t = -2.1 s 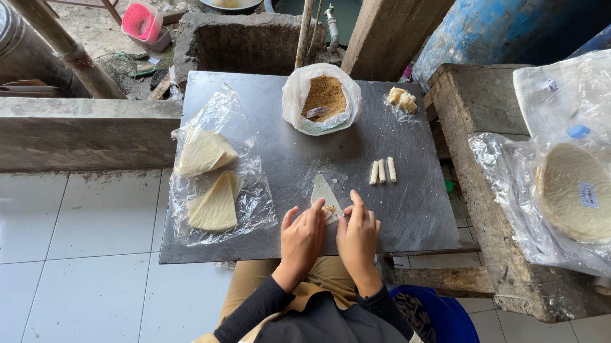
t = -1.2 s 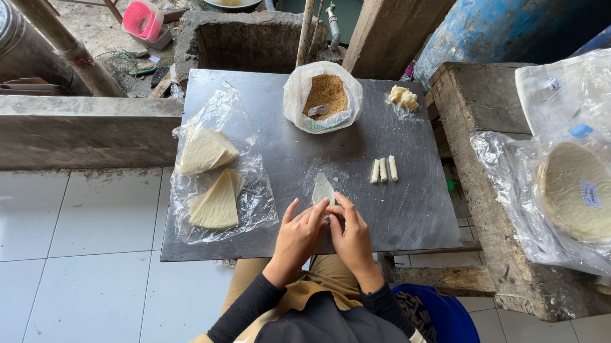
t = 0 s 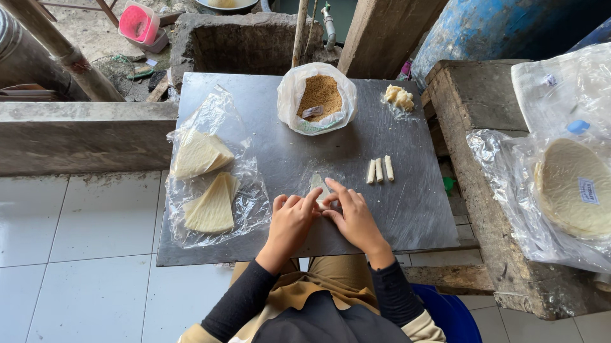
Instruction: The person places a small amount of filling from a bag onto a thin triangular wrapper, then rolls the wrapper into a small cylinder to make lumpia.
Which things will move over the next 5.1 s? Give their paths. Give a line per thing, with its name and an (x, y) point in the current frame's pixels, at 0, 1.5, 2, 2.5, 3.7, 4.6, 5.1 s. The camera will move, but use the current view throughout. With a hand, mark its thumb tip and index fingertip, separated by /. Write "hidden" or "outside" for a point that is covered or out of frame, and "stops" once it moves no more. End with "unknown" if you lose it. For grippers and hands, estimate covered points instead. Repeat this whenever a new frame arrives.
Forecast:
thin triangular lumpia wrapper: (320, 194) (317, 187) (318, 186) (315, 185) (312, 172) (387, 173) (384, 170)
thin triangular lumpia wrapper: hidden hidden hidden hidden hidden (214, 202) (251, 188)
left hand: (317, 211)/(317, 189) (311, 195)/(311, 179) (313, 190)/(313, 174) (311, 184)/(307, 168) (276, 178)/(256, 155) (226, 226)/(218, 206) (261, 192)/(256, 175)
right hand: (326, 211)/(328, 181) (322, 196)/(321, 170) (322, 192)/(327, 171) (321, 183)/(324, 161) (311, 173)/(311, 152) (385, 166)/(404, 156) (387, 170)/(404, 157)

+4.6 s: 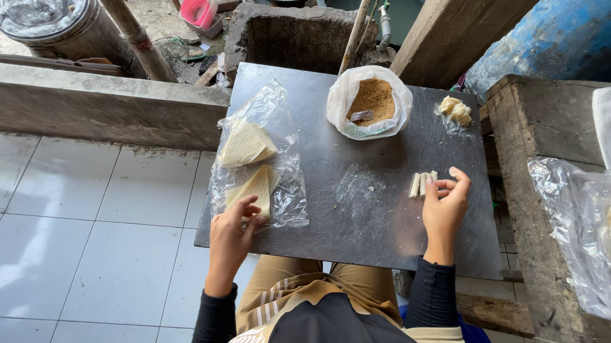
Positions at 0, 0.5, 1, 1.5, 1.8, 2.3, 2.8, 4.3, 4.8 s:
thin triangular lumpia wrapper: (252, 192) (291, 184) (355, 200) (353, 204) stops
left hand: (261, 218)/(255, 198) (299, 189)/(297, 172) (368, 232)/(374, 212) (336, 220)/(340, 203) stops
right hand: (428, 178)/(451, 169) (430, 183)/(451, 171) (389, 198)/(384, 177) (370, 196)/(356, 176) (370, 194)/(363, 174) (363, 198)/(353, 176) (375, 191)/(366, 180) (380, 105)/(366, 86) (372, 102)/(359, 89)

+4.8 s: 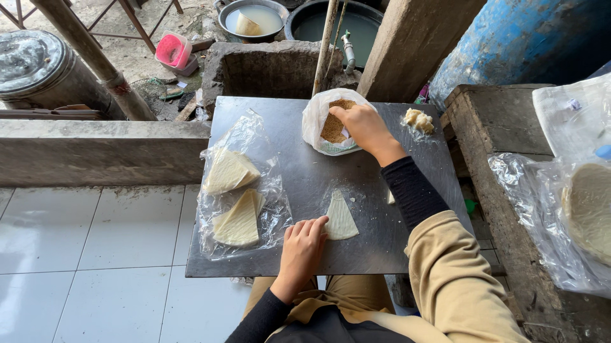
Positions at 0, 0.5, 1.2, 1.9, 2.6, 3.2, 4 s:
small white paper scoop: (345, 131) (341, 133) (355, 164) (333, 224) (355, 131) (340, 123) (340, 123)
left hand: (325, 234)/(325, 217) (323, 233)/(324, 215) (324, 232)/(318, 212) (324, 229)/(316, 208) (331, 228)/(325, 204) (331, 226)/(328, 207) (333, 227)/(330, 207)
right hand: (346, 119)/(332, 109) (339, 130)/(340, 111) (362, 164)/(369, 147) (342, 226)/(332, 214) (361, 130)/(364, 113) (360, 175)/(364, 158) (345, 229)/(351, 209)

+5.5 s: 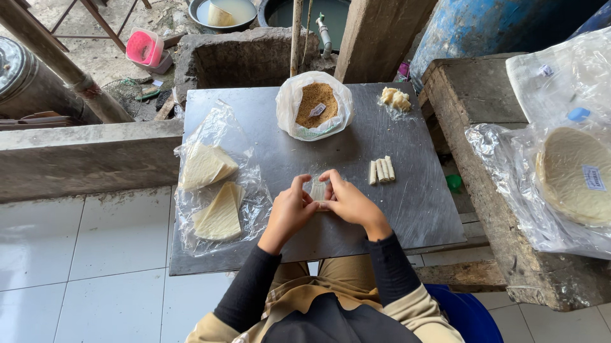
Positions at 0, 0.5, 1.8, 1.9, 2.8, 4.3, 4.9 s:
thin triangular lumpia wrapper: (318, 193) (320, 193) (318, 188) (318, 188) (317, 185) (388, 161) (401, 167)
left hand: (317, 203)/(309, 178) (314, 208)/(315, 188) (313, 192)/(304, 176) (313, 193)/(309, 178) (312, 190)/(310, 177) (245, 212)/(241, 192) (233, 224)/(226, 207)
right hand: (321, 204)/(321, 181) (326, 206)/(324, 179) (323, 192)/(329, 170) (323, 192)/(325, 169) (323, 186)/(324, 171) (392, 163)/(400, 152) (405, 169)/(414, 163)

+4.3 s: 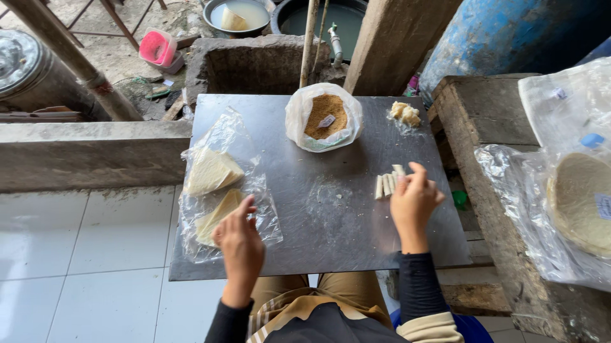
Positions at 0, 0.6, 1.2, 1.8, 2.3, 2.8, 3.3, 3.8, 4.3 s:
thin triangular lumpia wrapper: (400, 174) (413, 180) stops
thin triangular lumpia wrapper: hidden (230, 212) (236, 208) (331, 210) (329, 211) (333, 215) stops
left hand: (253, 218)/(250, 197) (240, 229)/(234, 212) (246, 215)/(236, 199) (344, 231)/(343, 213) (323, 230)/(324, 217) stops
right hand: (404, 177)/(412, 165) (416, 183)/(426, 177) (419, 192)/(428, 184) (380, 212)/(375, 194) (344, 205)/(327, 187) (337, 210)/(329, 188) (353, 167)/(343, 154) (327, 123)/(325, 103) (335, 114)/(327, 106)

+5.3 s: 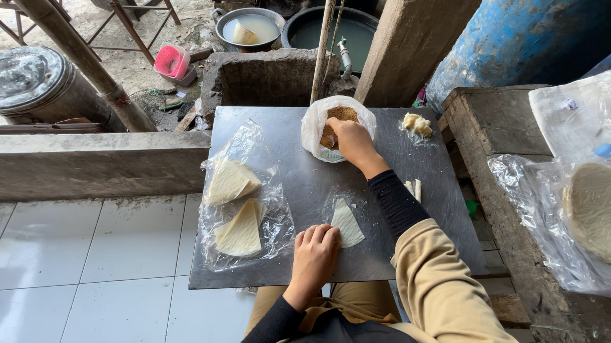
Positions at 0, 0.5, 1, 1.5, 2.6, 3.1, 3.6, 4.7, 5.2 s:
small white paper scoop: (341, 134) (342, 133) (353, 210) (342, 231) (330, 132) stops
left hand: (337, 242)/(336, 229) (335, 239)/(329, 223) (332, 240)/(327, 220) (333, 240)/(322, 219) (337, 239)/(337, 219) (339, 235)/(340, 221) (343, 245)/(345, 222) stops
right hand: (338, 130)/(329, 122) (349, 130)/(349, 112) (361, 205)/(358, 188) (350, 235)/(341, 224) (340, 126)/(337, 113) (360, 236)/(364, 219) (357, 237)/(364, 216) (352, 234)/(357, 213) (347, 233)/(351, 212)

